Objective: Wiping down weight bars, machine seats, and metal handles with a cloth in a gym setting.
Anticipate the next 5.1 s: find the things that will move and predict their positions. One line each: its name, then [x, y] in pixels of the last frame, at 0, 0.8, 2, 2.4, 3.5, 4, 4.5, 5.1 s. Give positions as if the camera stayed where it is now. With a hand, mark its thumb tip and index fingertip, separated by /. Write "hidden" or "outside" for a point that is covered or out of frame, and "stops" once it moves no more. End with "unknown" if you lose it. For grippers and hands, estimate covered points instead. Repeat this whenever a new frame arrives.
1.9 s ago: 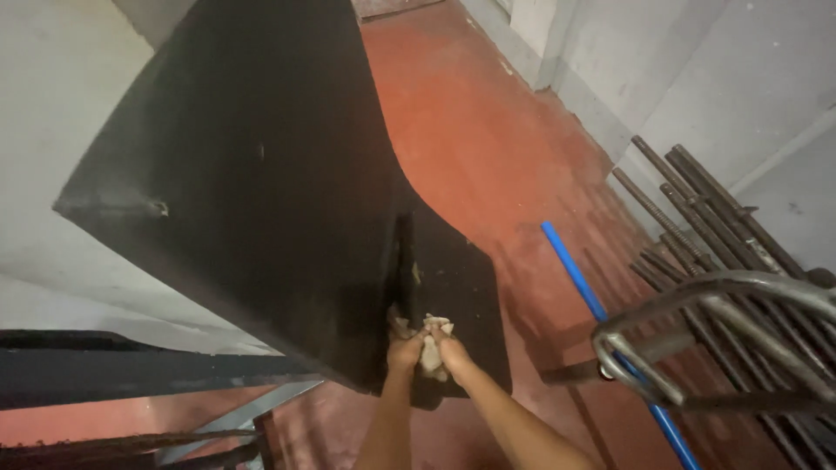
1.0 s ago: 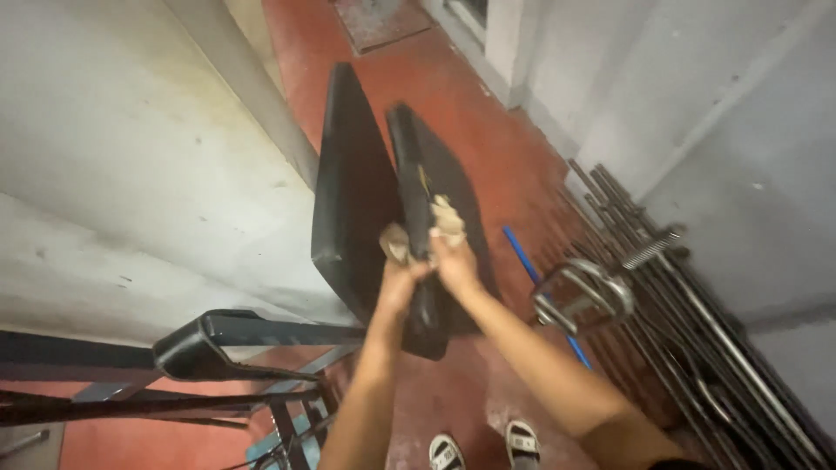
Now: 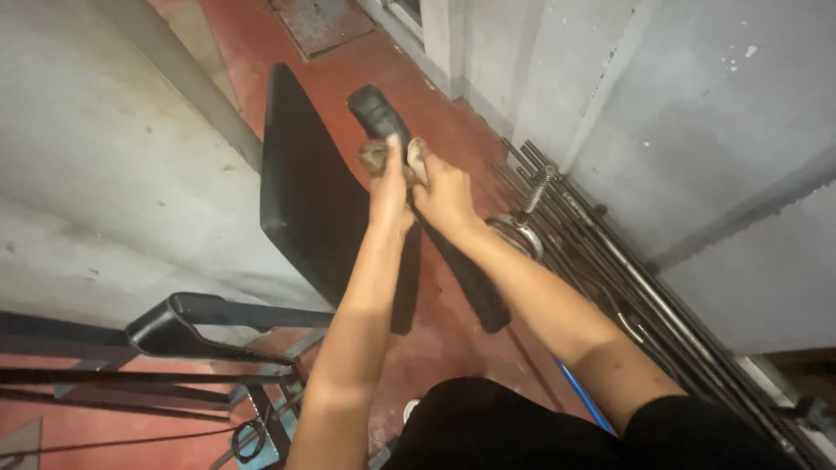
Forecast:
small black square pad: [438, 228] [422, 251] [411, 242] [412, 240] [416, 177] [439, 174] [582, 156] [527, 169]
beige cloth: [417, 159] [405, 151] [423, 133] [392, 176] [505, 131] [522, 103] [547, 64] [500, 178]
brown cloth: [375, 158] [335, 181] [296, 219] [302, 215] [260, 208] hidden hidden [445, 264]
left hand: [398, 142]/[399, 140] [372, 173]/[371, 166] [397, 205]/[377, 190] [393, 228]/[369, 195] [383, 160]/[339, 169] [420, 79]/[386, 96] [437, 126]/[434, 105] [461, 207]/[458, 206]
right hand: [421, 181]/[421, 147] [409, 141]/[406, 122] [416, 129]/[415, 129] [382, 173]/[397, 179] [528, 74]/[527, 54] unknown

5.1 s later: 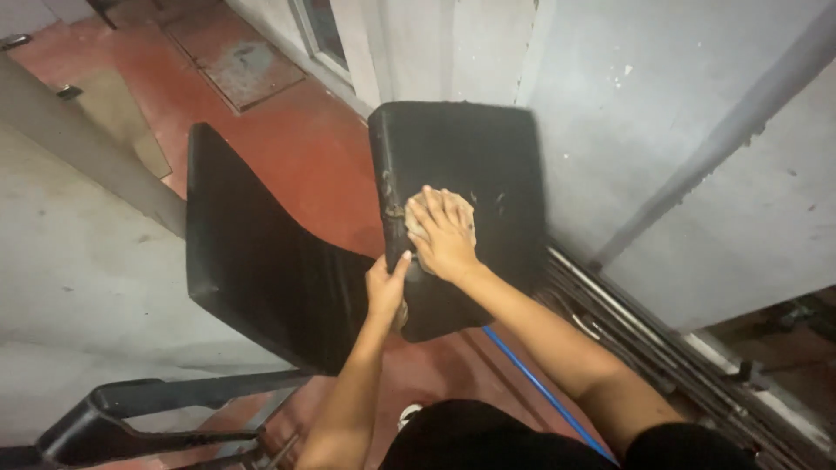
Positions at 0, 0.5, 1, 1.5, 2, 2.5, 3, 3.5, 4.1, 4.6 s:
small black square pad: [464, 209] [525, 246] [527, 248] [534, 249] [534, 249] [515, 245] [494, 248] [519, 240] [510, 248] [512, 252]
beige cloth: [439, 222] [492, 192] [474, 193] [480, 195] [476, 201] [474, 202] [466, 195] [456, 188] [479, 193] [459, 198]
brown cloth: [400, 313] [409, 310] [397, 307] [433, 191] [410, 164] [425, 186] [430, 183] [441, 163] [464, 172] [445, 177]
left hand: [407, 254]/[405, 253] [420, 246]/[423, 245] [418, 245]/[425, 246] [408, 159]/[408, 162] [411, 180]/[403, 153] [416, 202]/[373, 183] [421, 198]/[395, 197] [397, 204]/[406, 203] [406, 212]/[402, 216] [410, 213]/[408, 213]
right hand: [413, 239]/[411, 203] [458, 194]/[454, 178] [433, 203]/[434, 179] [436, 208]/[440, 178] [432, 211]/[430, 187] [428, 217]/[434, 182] [463, 174]/[460, 163] [414, 190]/[419, 173] [446, 186]/[460, 172] [426, 202]/[427, 188]

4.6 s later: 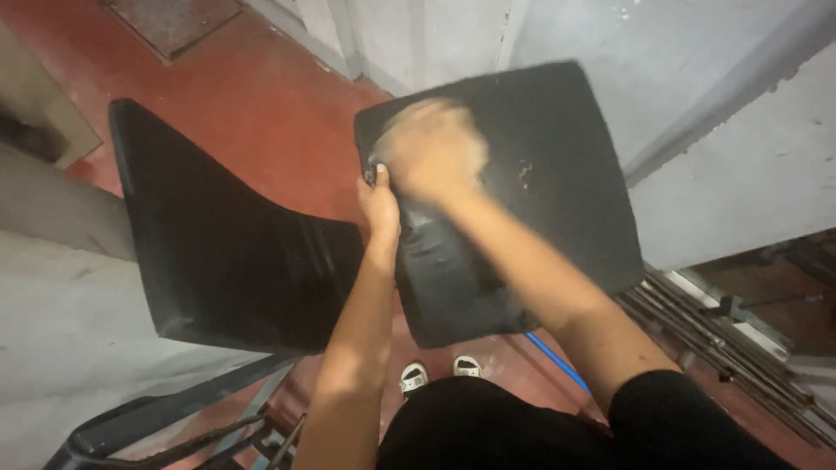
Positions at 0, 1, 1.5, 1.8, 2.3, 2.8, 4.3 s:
small black square pad: [503, 202] [498, 189] [489, 182] [488, 170] [537, 167] [541, 172] [494, 129]
beige cloth: [438, 146] [458, 154] [457, 148] [503, 107] [507, 77] [468, 118] [434, 59]
brown cloth: [418, 120] [434, 118] [438, 120] [490, 98] [503, 48] [473, 78] [444, 7]
left hand: [381, 165]/[378, 165] [406, 150]/[407, 125] [468, 92]/[433, 72] [481, 78]/[456, 62] [481, 135]/[461, 106] [444, 135]/[460, 120] [402, 50]/[402, 29]
right hand: [398, 155]/[398, 137] [408, 174]/[403, 141] [418, 190]/[414, 152] [487, 100]/[494, 77] [480, 77]/[489, 44] [430, 128]/[432, 97] [419, 60]/[432, 16]

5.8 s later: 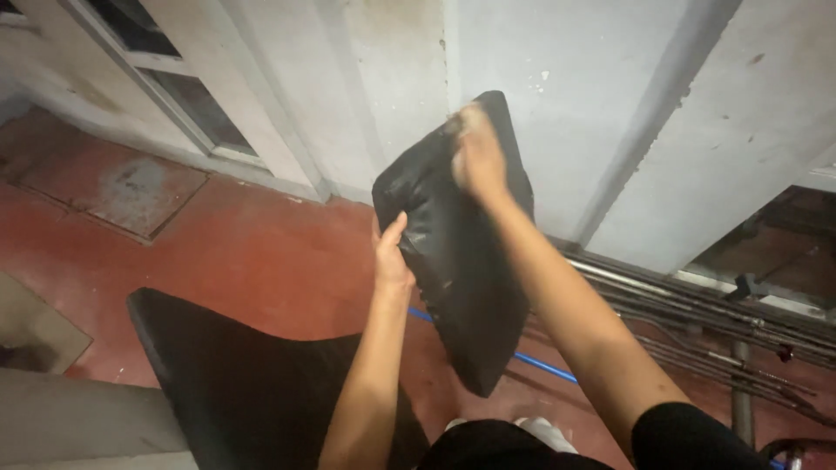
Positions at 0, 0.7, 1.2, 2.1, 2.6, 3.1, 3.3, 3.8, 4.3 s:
small black square pad: [460, 235] [448, 246] [504, 254] [422, 217] [415, 269] [452, 275] [444, 265] [443, 265] [397, 295]
beige cloth: [468, 141] [449, 227] [488, 173] [354, 233] [368, 236] [361, 288] [391, 313] [376, 269] [332, 304]
brown cloth: [460, 124] [435, 217] [472, 172] [344, 241] [352, 225] [338, 270] [368, 298] [355, 245] [306, 282]
left hand: [402, 214]/[398, 193] [414, 171]/[382, 163] [442, 173]/[378, 156] [288, 252]/[306, 233] [298, 313]/[315, 298] [322, 311]/[336, 300] [316, 303]/[332, 290] [331, 327]/[350, 312] [321, 325]/[338, 310]
right hand: [466, 131]/[456, 122] [432, 272]/[449, 180] [493, 201]/[471, 167] [364, 237]/[338, 214] [333, 266]/[329, 255] [337, 311]/[325, 280] [392, 348]/[363, 331] [351, 297]/[339, 271] [322, 336]/[298, 321]

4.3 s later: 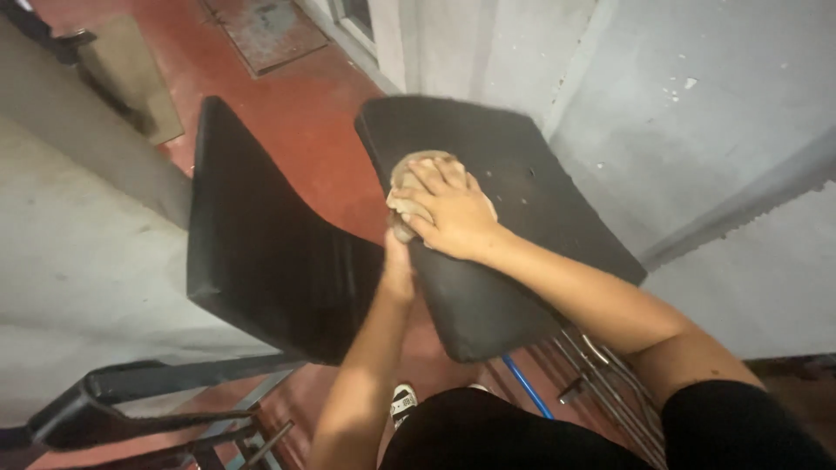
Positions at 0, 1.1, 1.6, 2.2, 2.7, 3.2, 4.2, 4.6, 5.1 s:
small black square pad: [494, 222] [443, 231] [427, 225] [565, 201] [625, 314] [602, 298] [667, 290] [741, 299] [737, 306]
beige cloth: [434, 198] [439, 170] [432, 158] [595, 109] [623, 269] [578, 282] [737, 357] [791, 373] [712, 320]
brown cloth: [421, 166] [427, 168] [425, 161] [583, 103] [625, 247] [576, 274] [730, 347] [763, 356] [707, 309]
left hand: [409, 213]/[428, 207] [451, 312]/[437, 282] [418, 149]/[388, 123] [526, 157]/[529, 83] [570, 270]/[582, 235] [565, 268]/[562, 246] [592, 256]/[607, 249] [615, 248]/[635, 233] [698, 273]/[706, 235]
right hand: [412, 223]/[397, 198] [433, 171]/[442, 165] [425, 160]/[428, 154] [588, 117]/[608, 99] [609, 258]/[637, 246] [568, 293]/[576, 275] [741, 350]/[759, 353] [812, 371]/[813, 366] [730, 310]/[762, 315]

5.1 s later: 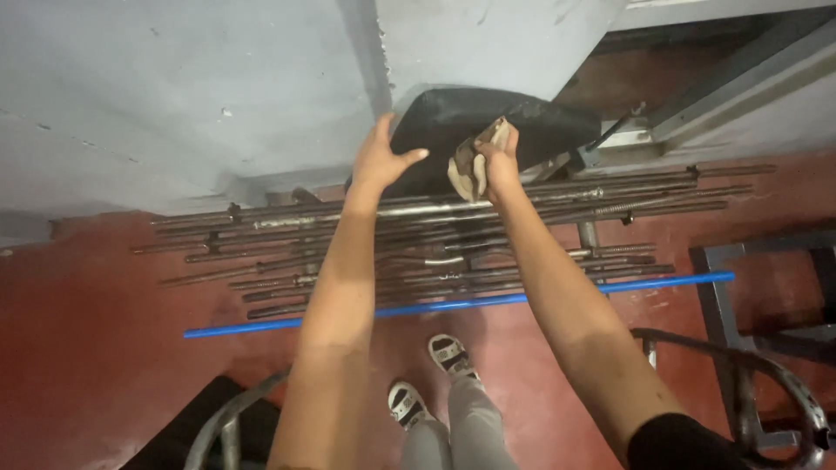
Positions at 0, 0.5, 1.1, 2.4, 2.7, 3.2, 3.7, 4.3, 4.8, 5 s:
small black square pad: [477, 137] [462, 141] [473, 148] [456, 162] [451, 176] stops
large bent black mat: [202, 431] [202, 431] [202, 431] [202, 431] [202, 431] [202, 431] outside outside outside outside
beige cloth: [478, 163] [492, 141] [474, 121] [435, 136] [352, 208] outside outside outside outside outside
brown cloth: [466, 159] [481, 144] [460, 124] hidden hidden hidden hidden outside outside hidden
left hand: [424, 148]/[391, 109] [431, 127]/[400, 119] [389, 132]/[352, 121] [431, 175]/[418, 122] [366, 247]/[324, 195] outside outside outside outside outside
right hand: [478, 144]/[498, 119] [488, 149]/[521, 113] [464, 129]/[480, 103] [451, 147]/[438, 117] [360, 209]/[339, 187] outside outside outside outside outside

